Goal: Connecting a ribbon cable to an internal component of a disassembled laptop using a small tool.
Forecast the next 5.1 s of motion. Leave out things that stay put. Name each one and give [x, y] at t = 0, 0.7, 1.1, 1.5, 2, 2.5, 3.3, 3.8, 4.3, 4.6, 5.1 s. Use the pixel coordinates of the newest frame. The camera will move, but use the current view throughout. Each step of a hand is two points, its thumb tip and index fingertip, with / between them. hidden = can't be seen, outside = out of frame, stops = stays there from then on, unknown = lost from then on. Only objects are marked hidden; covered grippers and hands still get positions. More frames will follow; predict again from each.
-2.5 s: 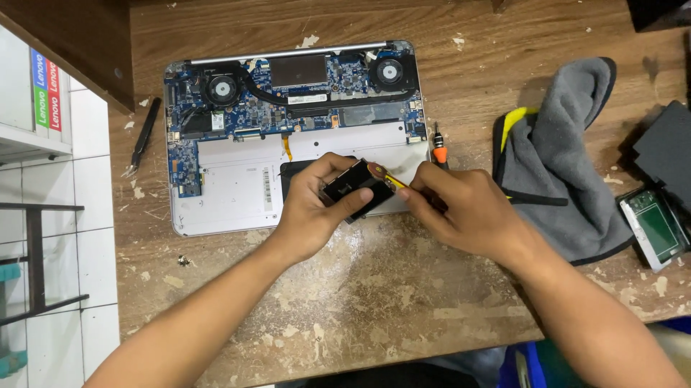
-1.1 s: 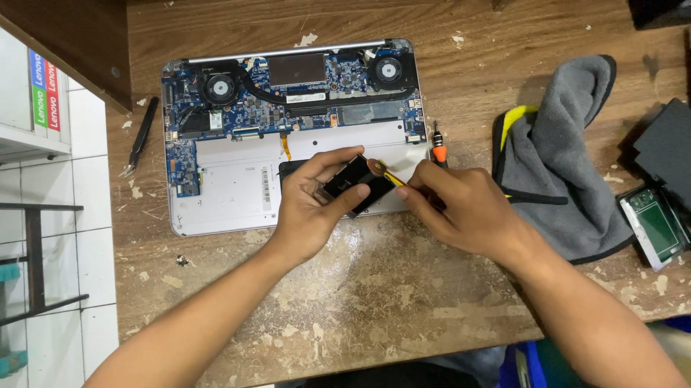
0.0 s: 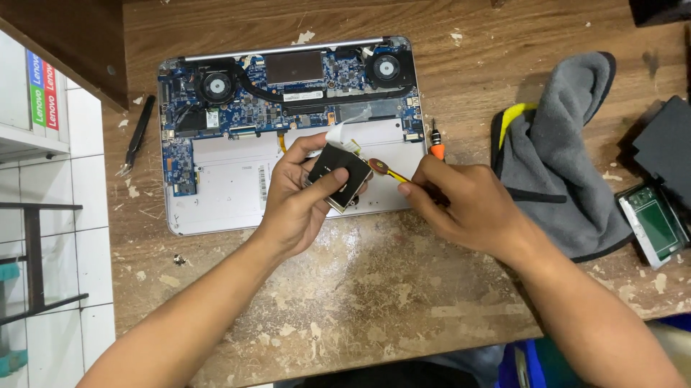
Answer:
black touchpad module with white ribbon cable: [340, 176] [338, 174] [353, 178] [350, 176] [351, 179] [348, 183] [348, 183] [357, 180] [352, 183] [346, 176] [341, 174]
yellow toothbrush: [410, 184] [409, 185] [403, 207] [396, 211] [402, 203] [404, 206] [406, 195] [406, 200] [409, 188] [406, 196] [407, 198]
left hand: [343, 175]/[335, 139] [342, 172]/[334, 139] [354, 172]/[362, 168] [350, 166]/[360, 168] [355, 173]/[358, 165] [361, 183]/[354, 165] [334, 176]/[350, 158] [362, 186]/[364, 163] [366, 192]/[361, 164] [361, 186]/[357, 157] [360, 175]/[346, 153]
right hand: [408, 186]/[421, 193] [406, 186]/[421, 195] [395, 205]/[410, 211] [384, 208]/[401, 216] [390, 203]/[408, 207] [393, 205]/[406, 209] [395, 196]/[409, 202] [393, 200]/[406, 204] [401, 188]/[411, 193] [399, 196]/[407, 203] [401, 198]/[411, 205]

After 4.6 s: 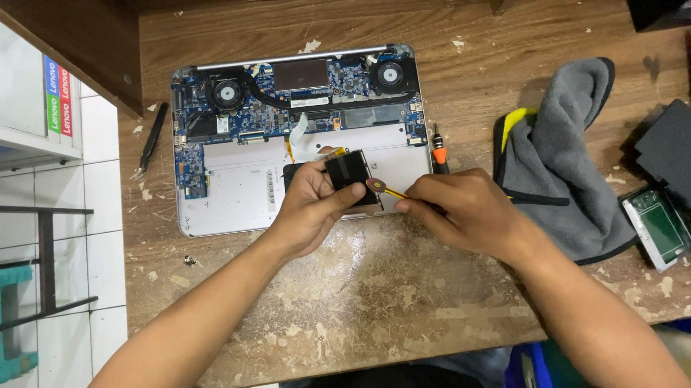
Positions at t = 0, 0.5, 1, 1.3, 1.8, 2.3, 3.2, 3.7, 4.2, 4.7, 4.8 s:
black touchpad module with white ribbon cable: [352, 179] [347, 177] [369, 198] [368, 199] [367, 198] [365, 197] [347, 180] [372, 206] [365, 199] [383, 183] [382, 184]
yellow toothbrush: [410, 198] [411, 200] [411, 198] [411, 198] [410, 199] [410, 197] [410, 198] [415, 185] [425, 188] [438, 157] [435, 158]
left hand: [366, 188]/[363, 161] [365, 178]/[352, 156] [383, 210]/[369, 181] [381, 211]/[366, 183] [386, 209]/[369, 182] [386, 207]/[372, 180] [361, 179]/[347, 166] [389, 216]/[375, 186] [378, 201]/[359, 188] [331, 143]/[348, 104] [314, 75]/[327, 44]
right hand: [403, 198]/[412, 205] [406, 200]/[415, 207] [404, 199]/[416, 206] [401, 203]/[416, 207] [404, 198]/[416, 205] [403, 198]/[415, 204] [407, 197]/[414, 208] [411, 188]/[419, 192] [399, 205]/[400, 201] [414, 168]/[419, 183] [412, 170]/[418, 184]

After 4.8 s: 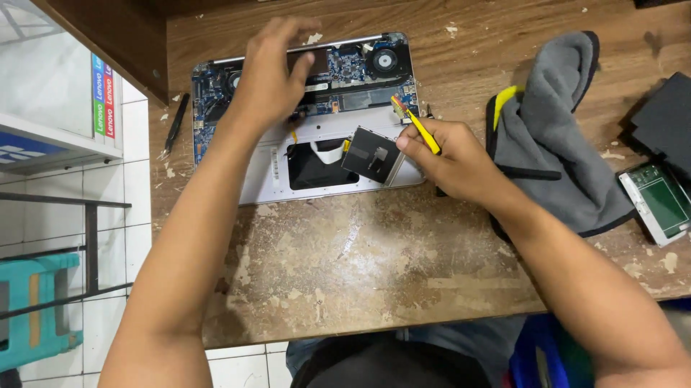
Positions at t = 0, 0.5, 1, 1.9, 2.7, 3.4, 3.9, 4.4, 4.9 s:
yellow toothbrush: [421, 129] [422, 131] [422, 127] [438, 135] [406, 148] [401, 145] [400, 148] [422, 141] [424, 141]
left hand: [310, 58]/[320, 29] [323, 11]/[316, 2] [319, 19]/[323, 24] [363, 182]/[369, 165] [352, 150]/[362, 150] [362, 163]/[360, 167] [362, 159]/[364, 161] [351, 138]/[377, 115] [330, 18]/outside
right hand: [400, 141]/[406, 155] [401, 142]/[408, 156] [401, 140]/[407, 153] [413, 136]/[406, 147] [402, 148]/[427, 170] [395, 137]/[412, 171] [396, 142]/[399, 173] [399, 150]/[404, 158] [399, 149]/[417, 162]

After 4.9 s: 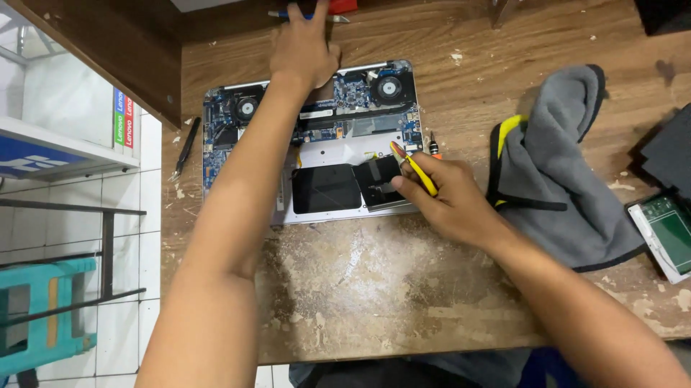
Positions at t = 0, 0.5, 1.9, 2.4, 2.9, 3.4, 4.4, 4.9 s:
black touchpad module with white ribbon cable: [379, 181] [385, 179] [327, 177] [322, 185] [321, 185] [321, 185] [328, 163] [299, 158]
yellow toothbrush: [419, 174] [424, 170] [374, 183] [378, 184] [392, 161] [407, 145] [468, 151] [422, 148]
left hand: [333, 45]/[327, 0] [331, 43]/[322, 7] [331, 166]/[338, 155] [326, 161]/[339, 162] [324, 158]/[337, 161] [325, 159]/[338, 163] [329, 164]/[322, 135] [307, 156]/[282, 136]
right hand: [394, 181]/[412, 193] [399, 178]/[413, 186] [364, 173]/[382, 205] [361, 178]/[393, 203] [378, 162]/[415, 183] [397, 144]/[424, 178] [452, 142]/[463, 130] [408, 155]/[412, 144]

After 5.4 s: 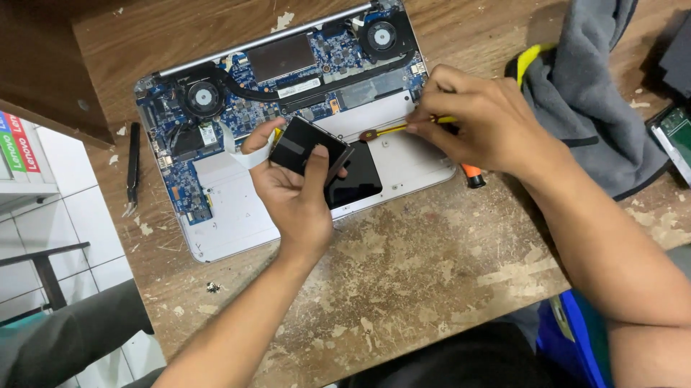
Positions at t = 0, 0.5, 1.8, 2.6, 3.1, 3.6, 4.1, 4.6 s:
black touchpad module with white ribbon cable: [310, 151] [311, 151] [320, 155] stops
yellow toothbrush: [416, 125] [415, 118] [419, 127] [424, 129] [458, 129] [473, 148] [464, 155] [480, 155]
left hand: [319, 146]/[283, 126] [322, 148]/[285, 127] [328, 152]/[294, 128] stops
right hand: [412, 126]/[413, 123] [408, 115]/[419, 112] [416, 127]/[420, 125] [415, 129]/[422, 127] [449, 134]/[467, 132] [466, 162]/[465, 160] [460, 163]/[457, 164] [479, 166]/[480, 161]

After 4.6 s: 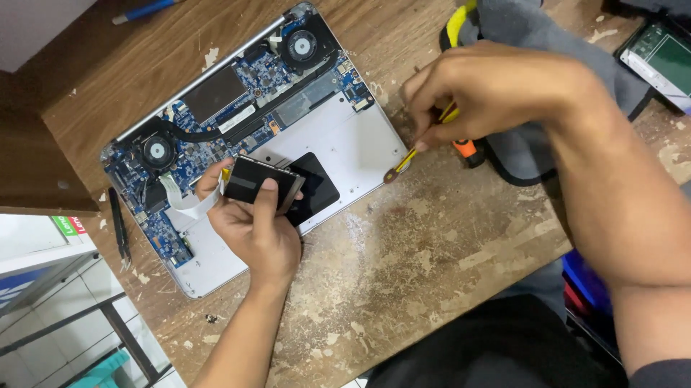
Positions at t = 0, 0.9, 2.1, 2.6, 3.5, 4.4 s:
black touchpad module with white ribbon cable: [261, 183] [294, 182] [325, 177] [323, 177] [319, 163] [316, 163]
yellow toothbrush: [425, 140] [425, 118] [436, 113] [424, 122] [420, 160] [432, 177]
left hand: [267, 182]/[229, 170] [295, 179]/[262, 168] [362, 207]/[286, 138] [368, 201]/[303, 145] [360, 183]/[301, 125] [358, 186]/[301, 124]
right hand: [426, 152]/[427, 147] [419, 132]/[425, 126] [429, 126]/[436, 122] [426, 128]/[439, 120] [419, 163]/[441, 173] [428, 181]/[439, 177]

